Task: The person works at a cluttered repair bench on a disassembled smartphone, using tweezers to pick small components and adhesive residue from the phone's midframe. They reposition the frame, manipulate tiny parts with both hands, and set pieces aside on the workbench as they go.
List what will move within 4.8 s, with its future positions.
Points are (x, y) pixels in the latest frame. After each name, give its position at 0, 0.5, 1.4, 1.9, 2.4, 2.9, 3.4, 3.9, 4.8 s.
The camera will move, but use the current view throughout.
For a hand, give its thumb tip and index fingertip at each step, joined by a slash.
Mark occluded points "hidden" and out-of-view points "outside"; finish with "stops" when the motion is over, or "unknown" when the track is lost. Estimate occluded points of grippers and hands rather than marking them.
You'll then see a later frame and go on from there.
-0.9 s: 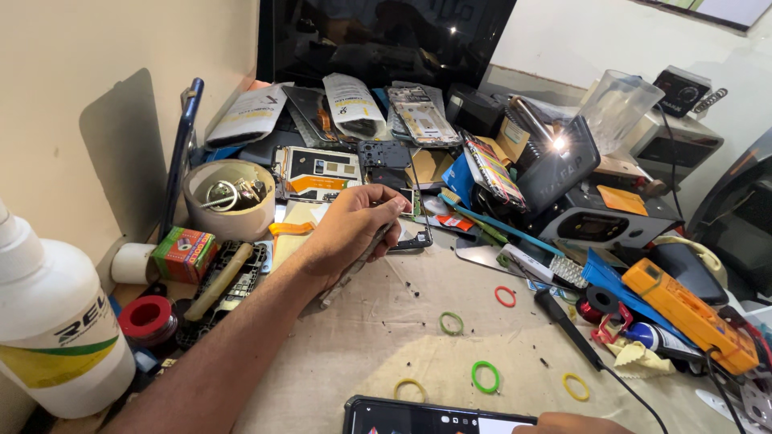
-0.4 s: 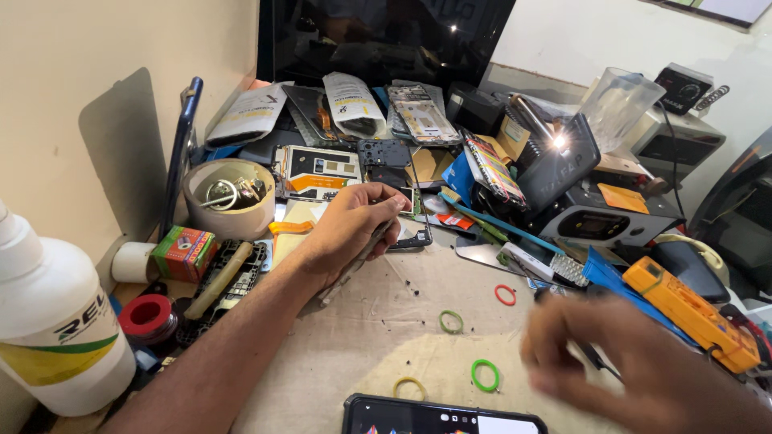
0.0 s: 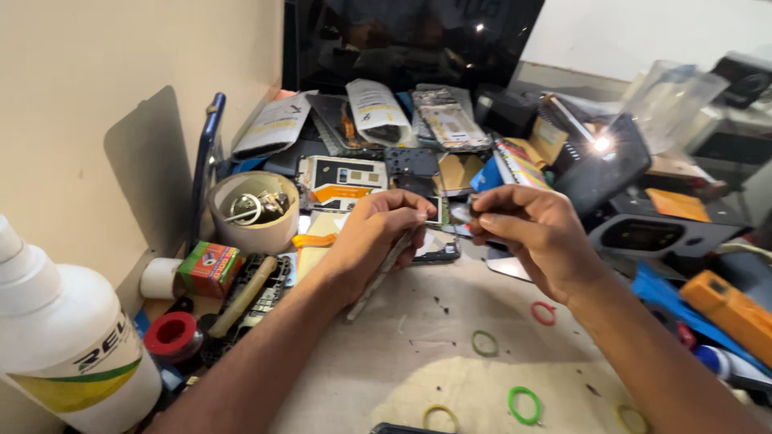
metal tweezers: (381, 272) (398, 261) (374, 282) (360, 294) (363, 291) (358, 295) (359, 296) (386, 284) hidden
small flat metal piece: (463, 213) (484, 233) hidden hidden hidden outside (464, 433) (468, 222) (454, 228)
left hand: (422, 217)/(431, 216) (435, 204)/(447, 204) (418, 216)/(432, 220) (415, 219)/(427, 222) (417, 225)/(428, 224) (416, 224)/(428, 223) (417, 226)/(430, 220) (442, 215)/(454, 223) (452, 242)/(451, 222)
right hand: (485, 224)/(479, 205) (480, 243)/(484, 236) outside outside outside outside outside/(464, 426) (463, 224)/(470, 214) (476, 223)/(466, 226)

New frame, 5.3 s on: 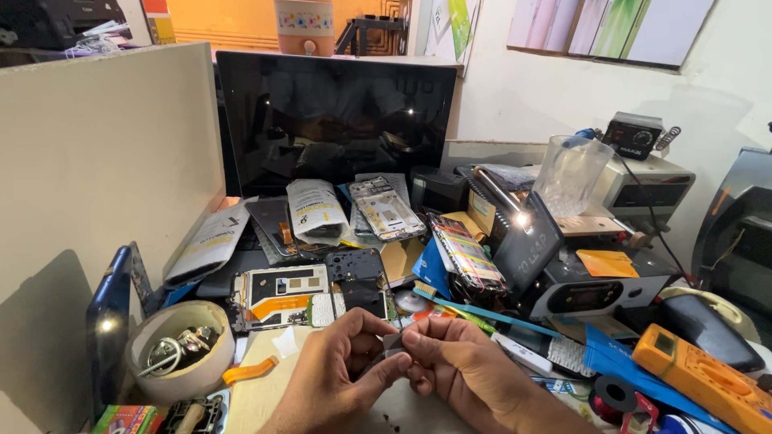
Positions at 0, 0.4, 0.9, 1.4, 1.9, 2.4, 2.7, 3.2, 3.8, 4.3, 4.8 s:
small flat metal piece: (394, 345) (396, 339) (404, 332) (398, 349) (400, 347) (402, 344) (403, 345) (404, 341) (443, 344) (431, 359) (424, 354)
left hand: (403, 363)/(393, 339) (404, 357)/(387, 355) (409, 349)/(396, 361) (413, 370)/(399, 342) (410, 369)/(397, 348) (413, 364)/(398, 359) (414, 362)/(398, 363) (413, 357)/(400, 365) (410, 358)/(410, 366) (404, 353)/(411, 381) (412, 370)/(424, 372)
right hand: (412, 333)/(406, 342) (413, 331)/(410, 342) (422, 325)/(417, 334) (417, 341)/(412, 349) (417, 336)/(408, 345) (419, 334)/(412, 343) (420, 335)/(413, 342) (424, 335)/(417, 340) (444, 325)/(448, 345) (434, 343)/(441, 353) (431, 337)/(432, 344)

